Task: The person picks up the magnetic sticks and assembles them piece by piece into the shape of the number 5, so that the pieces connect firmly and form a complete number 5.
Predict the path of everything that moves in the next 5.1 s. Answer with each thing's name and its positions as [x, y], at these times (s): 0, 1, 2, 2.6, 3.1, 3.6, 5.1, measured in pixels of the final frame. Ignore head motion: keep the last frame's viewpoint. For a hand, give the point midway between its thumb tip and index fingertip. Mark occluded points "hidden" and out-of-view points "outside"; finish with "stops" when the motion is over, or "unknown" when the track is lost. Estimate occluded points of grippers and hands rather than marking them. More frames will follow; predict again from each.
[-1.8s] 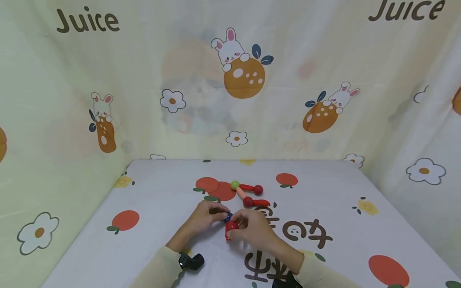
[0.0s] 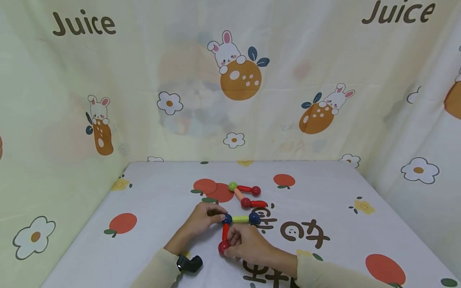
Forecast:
right hand: [234, 243] [232, 241] [235, 241] [243, 230] [251, 210] [256, 194] [257, 202]

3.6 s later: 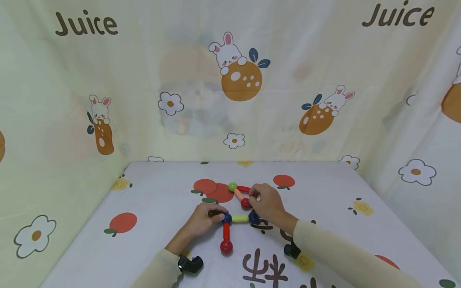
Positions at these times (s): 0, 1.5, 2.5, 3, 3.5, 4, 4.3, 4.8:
red magnetic stick: hidden hidden [260, 204] [261, 199] [259, 197] [257, 204] [254, 209] [249, 219]
right hand: [256, 195] [257, 203] [266, 205] [266, 201] [266, 198] [263, 203] [260, 209] [255, 219]

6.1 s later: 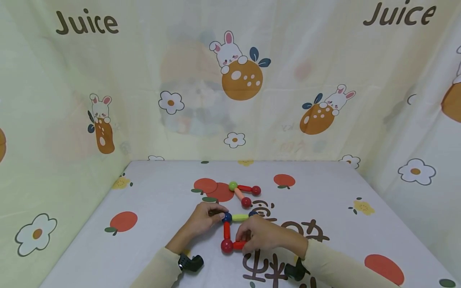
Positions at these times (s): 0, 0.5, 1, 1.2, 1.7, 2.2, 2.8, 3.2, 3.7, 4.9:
right hand: [247, 244] [247, 245] [247, 244] [246, 244] [247, 240] [252, 225] [257, 208] [258, 201] [252, 198] [254, 204]

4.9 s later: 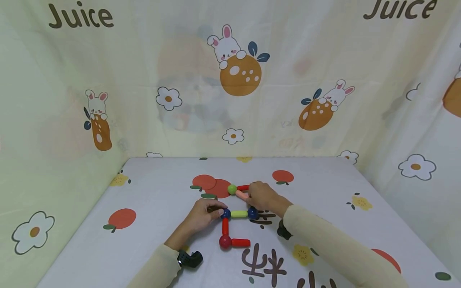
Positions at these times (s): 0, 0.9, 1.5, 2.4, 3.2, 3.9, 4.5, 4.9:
red magnetic ball: hidden hidden hidden [265, 206] [261, 230] [257, 238] stops
left hand: [233, 207] [233, 207] [233, 207] [236, 214] [236, 220] stops
right hand: [253, 201] [259, 204] [261, 200] [267, 206] [264, 229] [262, 238] [259, 238] [257, 240]

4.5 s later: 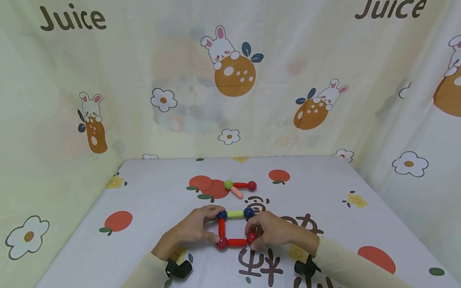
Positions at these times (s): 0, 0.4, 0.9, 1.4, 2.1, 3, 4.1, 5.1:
right hand: [255, 238] [253, 240] [251, 239] [250, 235] [250, 233] [253, 202] [244, 192] [242, 195]

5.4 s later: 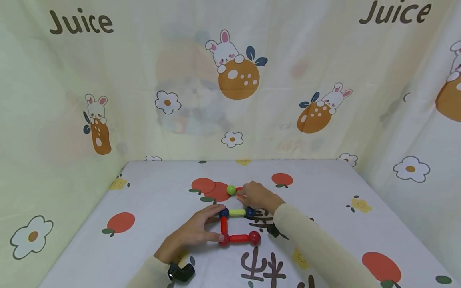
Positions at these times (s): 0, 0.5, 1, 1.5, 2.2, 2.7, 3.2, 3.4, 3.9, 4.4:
red magnetic ball: [225, 240] [225, 240] [225, 240] [225, 239] [225, 233] stops
red magnetic stick: [240, 238] [240, 239] [240, 238] [240, 238] [239, 231] stops
red magnetic ball: [254, 238] [254, 238] [254, 237] [254, 237] [253, 230] stops
pink magnetic stick: [241, 197] [249, 197] [250, 200] [254, 199] [261, 198] [263, 203] [263, 214] [263, 219] [260, 232] [257, 240]
right hand: [246, 197] [253, 198] [256, 200] [260, 199] [267, 198] [269, 203] [269, 213] [269, 218] [265, 229] [261, 230]

